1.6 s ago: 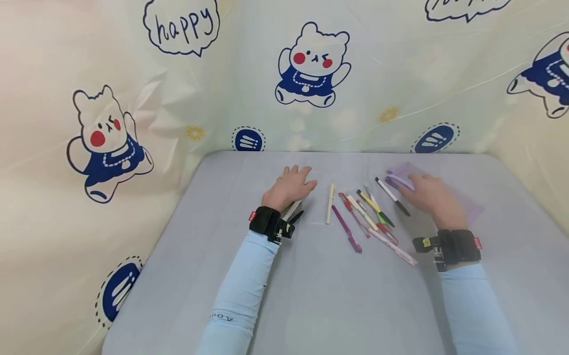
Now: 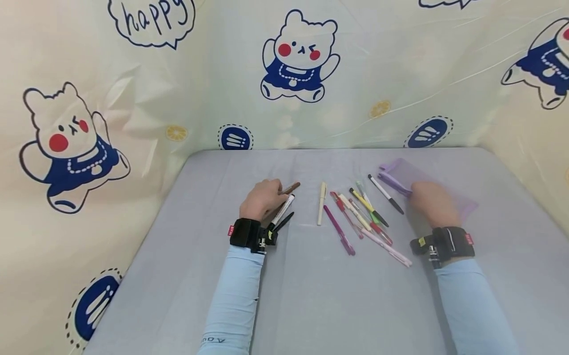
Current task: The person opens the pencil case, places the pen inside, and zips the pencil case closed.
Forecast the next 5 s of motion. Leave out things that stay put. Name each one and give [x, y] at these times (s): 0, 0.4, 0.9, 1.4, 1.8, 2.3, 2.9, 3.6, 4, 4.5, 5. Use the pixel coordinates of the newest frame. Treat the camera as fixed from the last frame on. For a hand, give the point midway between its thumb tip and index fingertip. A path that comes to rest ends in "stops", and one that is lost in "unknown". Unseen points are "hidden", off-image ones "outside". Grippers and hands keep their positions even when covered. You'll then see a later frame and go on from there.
purple mesh pencil case: [427, 187] [427, 190] [414, 199] [412, 203] [420, 203] [415, 199] [415, 206] [407, 205] [408, 205] [409, 201] [414, 196]
brown pen: [288, 191] [287, 192] [288, 193] [284, 190] [287, 183] [303, 179] [362, 176] [382, 184] [393, 181] [402, 185] [411, 189]
left hand: [277, 197] [271, 199] [271, 198] [270, 202] [276, 196] [292, 179] [350, 181] [374, 191] [380, 188] [392, 197] [383, 188]

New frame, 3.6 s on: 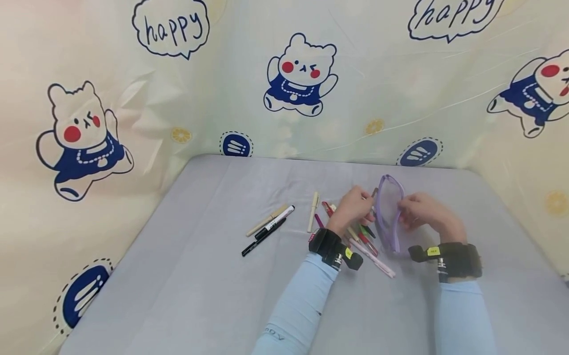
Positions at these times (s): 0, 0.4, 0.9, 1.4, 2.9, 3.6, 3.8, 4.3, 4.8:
purple mesh pencil case: [394, 214] [395, 214] [396, 211] [401, 206] stops
brown pen: [373, 195] [383, 193] [391, 197] [400, 202] [406, 206] stops
tan pen: [266, 221] [266, 221] [266, 221] [266, 221] [266, 221] [279, 214] [278, 215] [275, 211] [314, 202]
left hand: [365, 202] [371, 199] [381, 208] [373, 199] [270, 206] [266, 219] [263, 221] [266, 213] [301, 199]
right hand: [391, 211] [391, 211] [395, 206] [400, 203] [407, 201] stops

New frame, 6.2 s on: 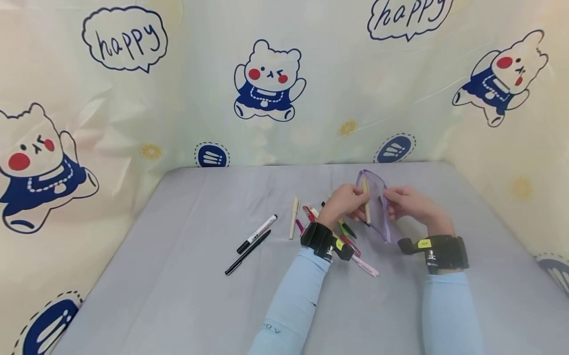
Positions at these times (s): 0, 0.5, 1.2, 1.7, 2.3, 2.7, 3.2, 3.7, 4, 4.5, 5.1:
tan pen: [366, 200] [375, 211] [382, 204] stops
white marker with black cap: [257, 234] [257, 234] [257, 234] [257, 234] [257, 234] [257, 234] [254, 226] [259, 231] [263, 233] [305, 228] [332, 229]
left hand: [361, 200] [365, 200] [371, 190] [335, 198] [286, 207] [262, 220] [259, 225] [262, 226] [267, 222] [304, 212] [329, 214]

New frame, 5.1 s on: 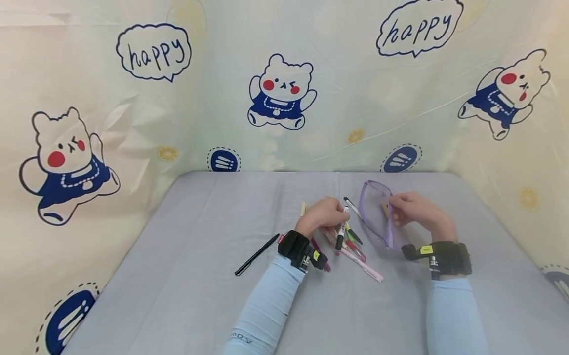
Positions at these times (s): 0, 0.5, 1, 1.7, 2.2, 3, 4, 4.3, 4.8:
white marker with black cap: [342, 228] [357, 223] [357, 219] [367, 217] [378, 215] [379, 218] [376, 218] stops
left hand: [337, 218] [351, 214] [354, 214] [361, 211] [358, 202] [355, 213] [273, 246] [257, 239] [259, 249]

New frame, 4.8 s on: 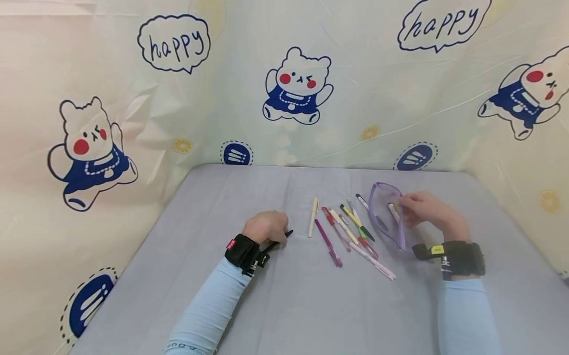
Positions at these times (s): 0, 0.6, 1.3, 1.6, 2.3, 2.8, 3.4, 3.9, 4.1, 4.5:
black pen: [273, 246] [279, 245] [301, 249] [319, 246] [372, 219] [386, 215] [389, 214] [392, 212] stops
left hand: [272, 242] [283, 237] [306, 237] [319, 232] [363, 208] [373, 202] [376, 202] [377, 191] [362, 189] [327, 193]

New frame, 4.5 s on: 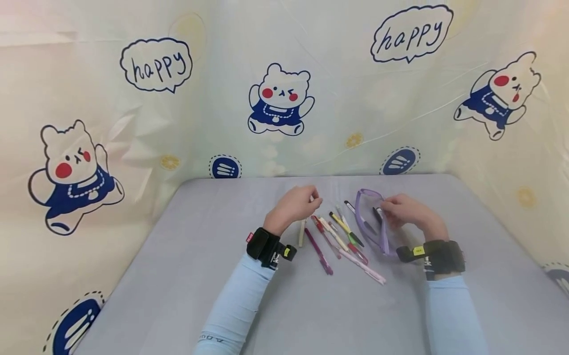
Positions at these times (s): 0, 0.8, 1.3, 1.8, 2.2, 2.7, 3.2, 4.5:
cream pen: [301, 234] [301, 234] [301, 234] [292, 227] [292, 225] [293, 219] [313, 219] [364, 206]
left hand: [312, 201] [284, 220] [286, 229] [291, 234] [293, 233] [293, 226] [307, 226] [360, 217]
right hand: [375, 212] [372, 214] [372, 214] [371, 214] [372, 214] [372, 214] [363, 219] [371, 214]

